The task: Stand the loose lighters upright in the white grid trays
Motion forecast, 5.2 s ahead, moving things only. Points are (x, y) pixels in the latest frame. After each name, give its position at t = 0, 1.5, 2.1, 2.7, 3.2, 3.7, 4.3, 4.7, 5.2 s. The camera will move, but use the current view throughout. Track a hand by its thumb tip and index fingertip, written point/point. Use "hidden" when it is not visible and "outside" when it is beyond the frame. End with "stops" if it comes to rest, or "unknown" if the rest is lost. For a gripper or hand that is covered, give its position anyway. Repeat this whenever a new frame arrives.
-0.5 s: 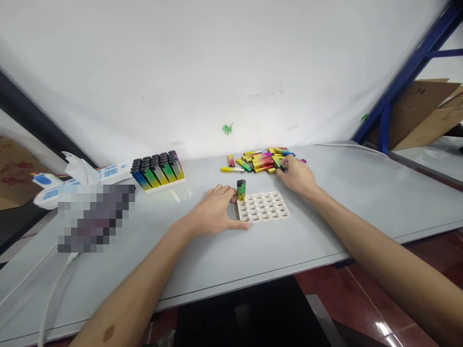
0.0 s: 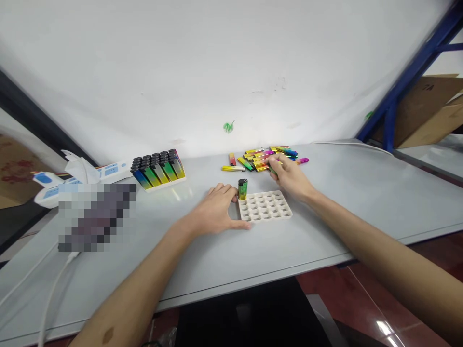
green and yellow lighter: (273, 164) (271, 171) (261, 179) (251, 188) stops
blue and yellow lighter: hidden hidden hidden hidden (282, 171) (279, 169) (286, 165) (287, 163) (278, 170)
right hand: (272, 156)/(273, 161) (271, 171)/(280, 181) (258, 174)/(261, 182) (266, 169)/(265, 180) (279, 174)/(280, 172) (274, 157)/(273, 172) (283, 148)/(284, 170) (284, 149)/(286, 169) (277, 153)/(271, 172)

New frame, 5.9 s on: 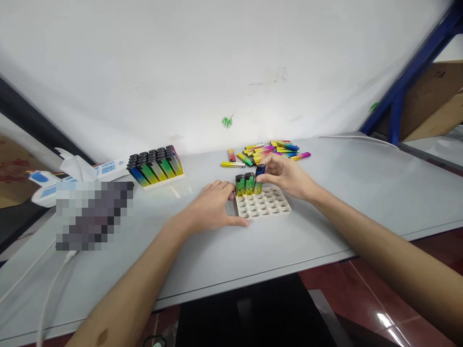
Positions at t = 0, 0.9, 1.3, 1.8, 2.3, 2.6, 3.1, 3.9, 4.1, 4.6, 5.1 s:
magenta and yellow lighter: (302, 156) (302, 156) (301, 156) (303, 149) (279, 165) (282, 160) (285, 161) (285, 161) (277, 165) (262, 179) (260, 182)
left hand: (252, 225)/(233, 204) (253, 224)/(234, 203) (250, 226)/(233, 203) (247, 217)/(232, 202) (239, 199)/(227, 201) (236, 197)/(224, 200) stops
right hand: (255, 180)/(261, 169) (263, 164)/(267, 174) (295, 159)/(300, 162) (298, 158)/(301, 151) (268, 159)/(272, 165) (277, 148)/(280, 167) (281, 151)/(288, 167) (280, 149)/(284, 166) (273, 151)/(270, 167) (257, 177)/(262, 177) (275, 151)/(270, 164)

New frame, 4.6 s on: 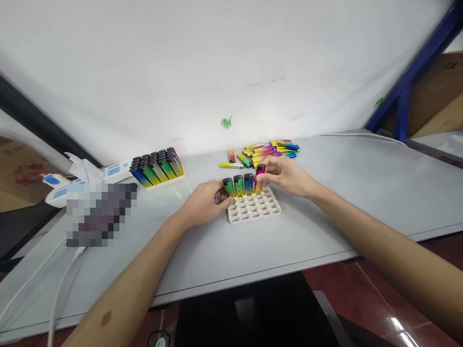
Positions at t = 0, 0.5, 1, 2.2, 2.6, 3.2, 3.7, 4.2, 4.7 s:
blue and yellow lighter: hidden hidden (291, 161) (282, 166) (277, 165) (283, 163) (283, 162) (270, 170) (267, 178)
right hand: (254, 177)/(260, 177) (273, 151)/(269, 164) (286, 163)/(293, 158) (274, 150)/(271, 163) (271, 150)/(271, 163) (277, 147)/(285, 166) (278, 147)/(285, 165) (265, 156)/(267, 169) (264, 183)/(267, 175)

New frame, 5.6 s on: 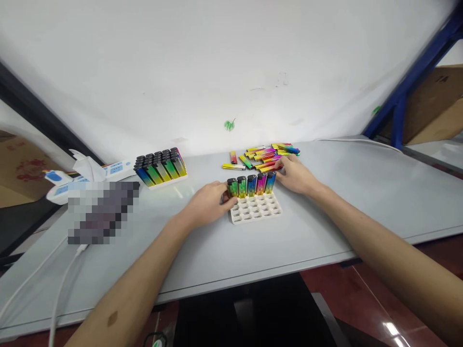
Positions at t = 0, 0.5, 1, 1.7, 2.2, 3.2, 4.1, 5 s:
red and yellow lighter: (271, 168) (273, 170) (278, 171) (286, 160) (286, 165) (287, 156) (240, 194) (232, 193)
left hand: (234, 198)/(224, 203) (234, 198)/(224, 203) (235, 199)/(224, 203) (236, 198)/(225, 203) (236, 198)/(225, 203) (232, 200)/(228, 204) (246, 206)/(240, 206) (237, 202)/(224, 202)
right hand: (276, 173)/(274, 169) (277, 174)/(277, 170) (274, 157)/(278, 161) (281, 145)/(286, 163) (280, 151)/(290, 167) (287, 145)/(290, 158) (245, 198)/(241, 192) (274, 169)/(278, 163)

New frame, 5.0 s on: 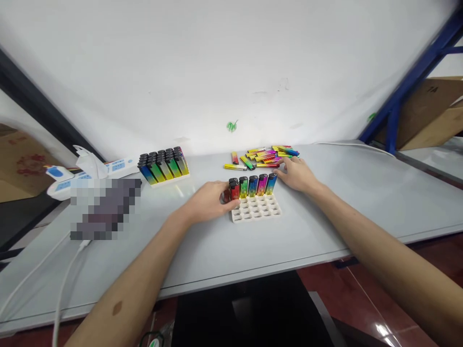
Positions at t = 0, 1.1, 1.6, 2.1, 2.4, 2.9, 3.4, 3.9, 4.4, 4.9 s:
white grid tray: (256, 206) (256, 206) (256, 206) (256, 206) (258, 208) (256, 213) (256, 212) (252, 215) stops
red and yellow lighter: (273, 164) (285, 167) (285, 166) (283, 165) (289, 157) (251, 193) (247, 193) (241, 198) stops
green and yellow lighter: (247, 162) (247, 162) (247, 162) (247, 162) (247, 162) (247, 162) (247, 162) (247, 162) (266, 179) (276, 175)
left hand: (238, 201)/(225, 201) (239, 201)/(226, 202) (239, 201)/(227, 201) (239, 203)/(228, 201) (241, 205)/(228, 203) (245, 208)/(235, 203) (250, 205)/(239, 201) (247, 210)/(237, 202) stops
right hand: (274, 170)/(277, 165) (280, 153)/(289, 169) (280, 153)/(290, 170) (278, 151)/(277, 163) (289, 145)/(291, 153) (247, 197)/(251, 187) (247, 193)/(247, 190) (267, 167)/(262, 161) (261, 179)/(266, 175) (265, 165)/(275, 163)

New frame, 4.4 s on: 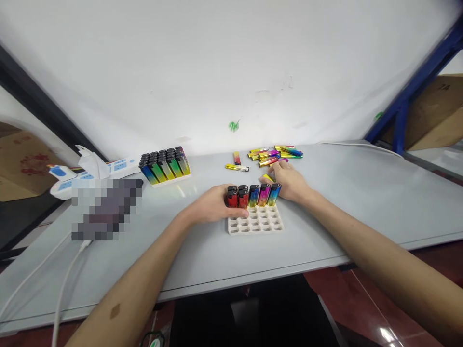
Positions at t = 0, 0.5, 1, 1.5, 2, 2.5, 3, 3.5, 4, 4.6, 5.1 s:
green and yellow lighter: (269, 179) (280, 176) (266, 161) (279, 168) (285, 167) (287, 165) (285, 163) (291, 157) (254, 200) stops
silver and yellow lighter: (237, 168) (237, 168) (237, 168) (237, 168) (237, 168) (237, 168) (237, 168) (237, 168) (237, 168) (237, 168) (252, 173)
left hand: (251, 216)/(240, 204) (251, 214)/(239, 204) (250, 213)/(238, 205) (250, 213)/(238, 205) (250, 212)/(238, 205) (250, 213)/(237, 205) (250, 215)/(238, 205) (249, 214)/(239, 205) (254, 213)/(248, 202) (256, 211)/(251, 197) (256, 211)/(251, 198)
right hand: (264, 179)/(269, 176) (268, 165)/(278, 164) (271, 161)/(272, 160) (269, 160)/(278, 165) (282, 151)/(287, 172) (285, 153)/(291, 171) (288, 145)/(277, 165) (296, 146)/(296, 141) (253, 197)/(254, 192) (268, 166)/(261, 171) (258, 178)/(260, 174)

